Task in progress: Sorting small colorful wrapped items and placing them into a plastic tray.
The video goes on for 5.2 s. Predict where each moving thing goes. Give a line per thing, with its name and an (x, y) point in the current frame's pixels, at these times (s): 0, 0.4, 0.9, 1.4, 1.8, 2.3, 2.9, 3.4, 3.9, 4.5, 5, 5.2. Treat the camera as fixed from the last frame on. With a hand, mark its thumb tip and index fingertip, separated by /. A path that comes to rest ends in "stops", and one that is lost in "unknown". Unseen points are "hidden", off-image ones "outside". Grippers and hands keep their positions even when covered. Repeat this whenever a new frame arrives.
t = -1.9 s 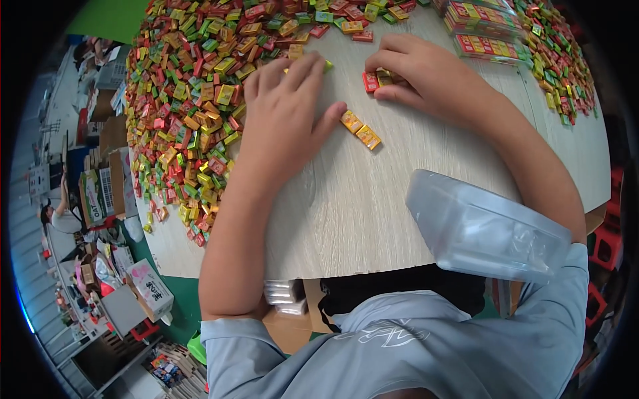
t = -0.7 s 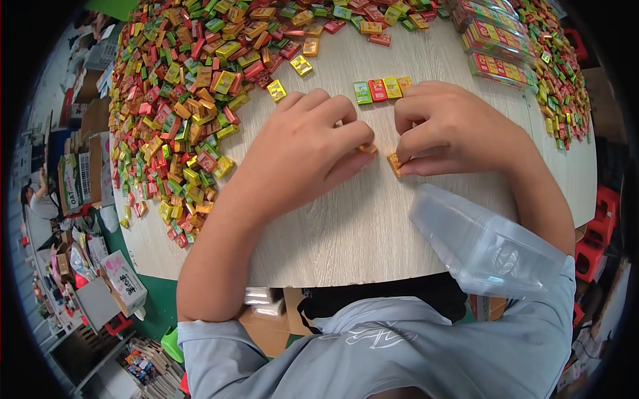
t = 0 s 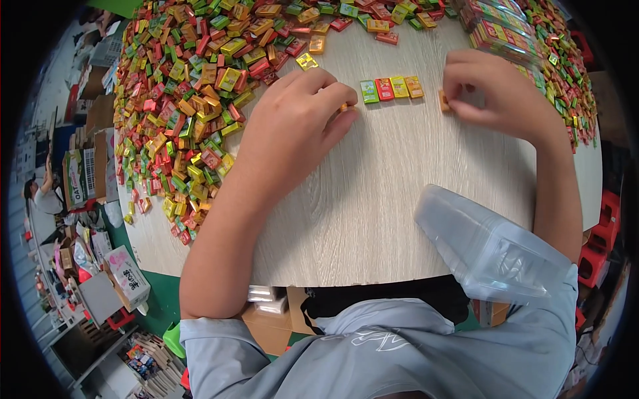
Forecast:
row of colorful wrapped candies: (391, 89) (387, 86) (391, 87) (397, 85) (391, 92) (380, 95) (385, 94) (387, 95) (384, 100) (385, 101) (380, 95) (380, 88)
orange wrapped candy: (444, 101) (420, 82) (422, 82) (422, 82) (418, 91) (436, 82) (438, 83) (432, 100) (426, 98) (428, 101) hidden hidden
left hand: (347, 114)/(344, 101) (357, 109)/(358, 74) (363, 113)/(363, 74) (356, 112)/(361, 76) (355, 112)/(361, 77) (350, 113)/(358, 78) (356, 113)/(354, 77) (356, 114)/(351, 86) (355, 113)/(358, 86) (358, 116)/(351, 93) (365, 106)/(360, 87) (366, 99)/(359, 81)
right hand: (459, 105)/(462, 98) (424, 69)/(428, 63) (443, 60)/(451, 54) (445, 73)/(434, 57) (428, 102)/(416, 80) (452, 87)/(436, 57) (426, 104)/(403, 68) (419, 119)/(404, 72) (421, 113)/(391, 68) (409, 122)/(397, 78) (393, 109)/(384, 81) (393, 100)/(383, 74)

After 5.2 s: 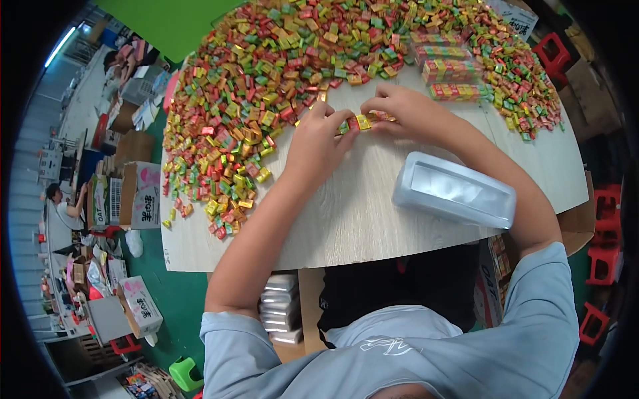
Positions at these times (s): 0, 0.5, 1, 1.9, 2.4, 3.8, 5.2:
row of colorful wrapped candies: (363, 122) (451, 123) (480, 189) (477, 201) (456, 200) (486, 200) (472, 194)
orange wrapped candy: hidden hidden (416, 161) (399, 165) (393, 166) (414, 163) (424, 168)
left hand: (355, 130)/(350, 119) (422, 126)/(424, 97) (434, 175)/(447, 148) (423, 182)/(434, 152) (412, 180)/(426, 152) (407, 200)/(450, 177) (415, 199)/(410, 130)
right hand: (374, 130)/(366, 113) (458, 129)/(454, 97) (475, 192)/(483, 163) (464, 193)/(477, 168) (450, 200)/(452, 169) (480, 218)/(486, 191) (485, 216)/(496, 189)

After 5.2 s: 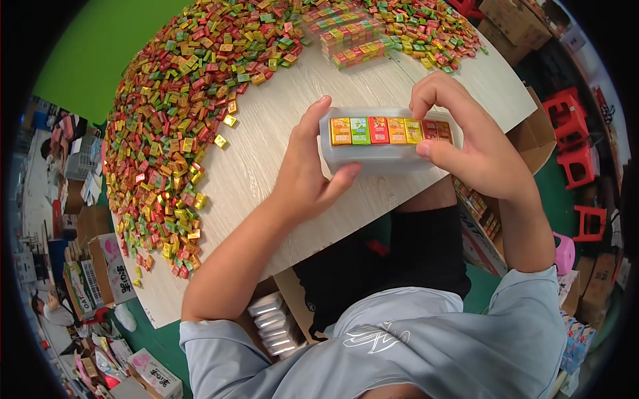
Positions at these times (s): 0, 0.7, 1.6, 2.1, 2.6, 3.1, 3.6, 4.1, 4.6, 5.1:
stack of clear plastic trays: (384, 150) (388, 147) (402, 137) (410, 138) (414, 143) (422, 152) (410, 171) (418, 169) (421, 172) (413, 176)
row of colorful wrapped candies: (393, 131) (391, 131) (428, 75) (377, 47) (371, 47) (368, 48) stops
left hand: (352, 169)/(320, 104) (354, 172)/(327, 99) (376, 169)/(347, 94) (377, 173)/(357, 92) (384, 183)/(365, 101) (386, 194)/(379, 123) (377, 211)/(360, 145) (381, 215)/(364, 149) (380, 220)/(369, 148) (375, 217)/(364, 147)
right hand: (424, 152)/(424, 121) (428, 144)/(418, 122) (468, 83)/(475, 75) (405, 48)/(402, 46) (396, 46)/(391, 41) (337, 72)/(317, 71) (241, 130)/(216, 112) (238, 136)/(218, 116) (247, 142)/(221, 124) (320, 138)/(286, 120)

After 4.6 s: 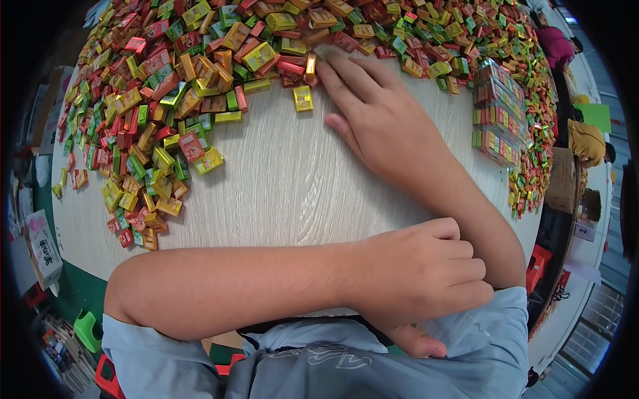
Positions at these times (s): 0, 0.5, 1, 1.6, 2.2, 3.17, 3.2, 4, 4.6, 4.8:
stack of clear plastic trays: (469, 325) (464, 326) (453, 312) stops
left hand: (425, 349)/(470, 298) (430, 353)/(471, 297) (346, 104)/(356, 80) (309, 152)/(326, 111) (334, 179)/(356, 143) (340, 175)/(368, 134) (340, 174)/(367, 133) (358, 170)/(381, 132) (362, 178)/(371, 151) (361, 178)/(369, 152)
right hand: (329, 116)/(321, 63) (400, 184)/(396, 142) (435, 169)/(428, 148) (428, 165)/(425, 146) (415, 166)/(412, 146) (414, 146)/(403, 125) (416, 147)/(405, 126) (393, 182)/(405, 153) (387, 182)/(401, 154) (383, 183)/(394, 156)

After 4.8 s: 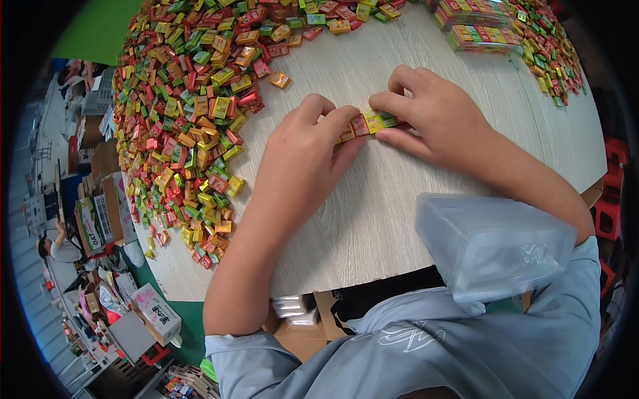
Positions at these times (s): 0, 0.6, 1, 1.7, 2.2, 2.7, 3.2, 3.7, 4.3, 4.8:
stack of clear plastic trays: (493, 245) (493, 245) (493, 245) (493, 245) (493, 245) (493, 245) (493, 245) (424, 201) (453, 188) (475, 188)
row of colorful wrapped candies: (370, 122) (369, 125) (367, 125) (450, 90) (528, 238) (512, 238) (510, 232) (522, 255) (517, 229) (519, 224)
left hand: (358, 142)/(350, 117) (353, 142)/(346, 118) (351, 146)/(346, 120) (412, 117)/(410, 75) (475, 234)/(510, 205) (441, 248)/(484, 232) (454, 269)/(452, 221) (420, 226)/(347, 135) (441, 208)/(402, 149) (455, 212)/(410, 146)
right hand: (387, 136)/(381, 107) (385, 138)/(378, 109) (382, 138)/(378, 111) (456, 112)/(464, 61) (524, 247)/(547, 211) (515, 257)/(550, 230) (504, 267)/(531, 243) (512, 252)/(529, 239) (531, 230)/(542, 219) (544, 226)/(553, 217)

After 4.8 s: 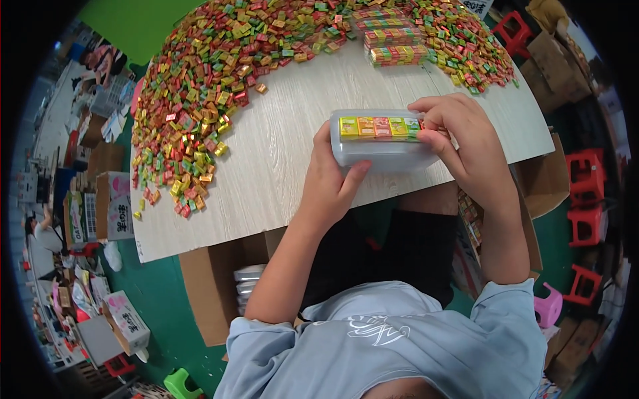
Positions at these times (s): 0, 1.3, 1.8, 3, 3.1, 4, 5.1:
stack of clear plastic trays: (384, 146) (417, 134) (423, 148) (411, 154) (421, 158) (419, 153) (424, 153)
row of colorful wrapped candies: (389, 128) (465, 50) (430, 43) (431, 34) (430, 34) (448, 32) (444, 33)
left hand: (369, 162)/(334, 121) (400, 170)/(363, 116) (402, 194)/(361, 120) (396, 170)/(363, 122) (403, 174)/(378, 125) (389, 168)/(379, 125) (390, 171)/(383, 127)
right hand: (422, 134)/(432, 130) (492, 69)/(489, 65) (445, 47)/(443, 45) (444, 56)/(441, 45) (441, 57)/(441, 46) (444, 23)/(449, 24) (437, 24)/(440, 23)

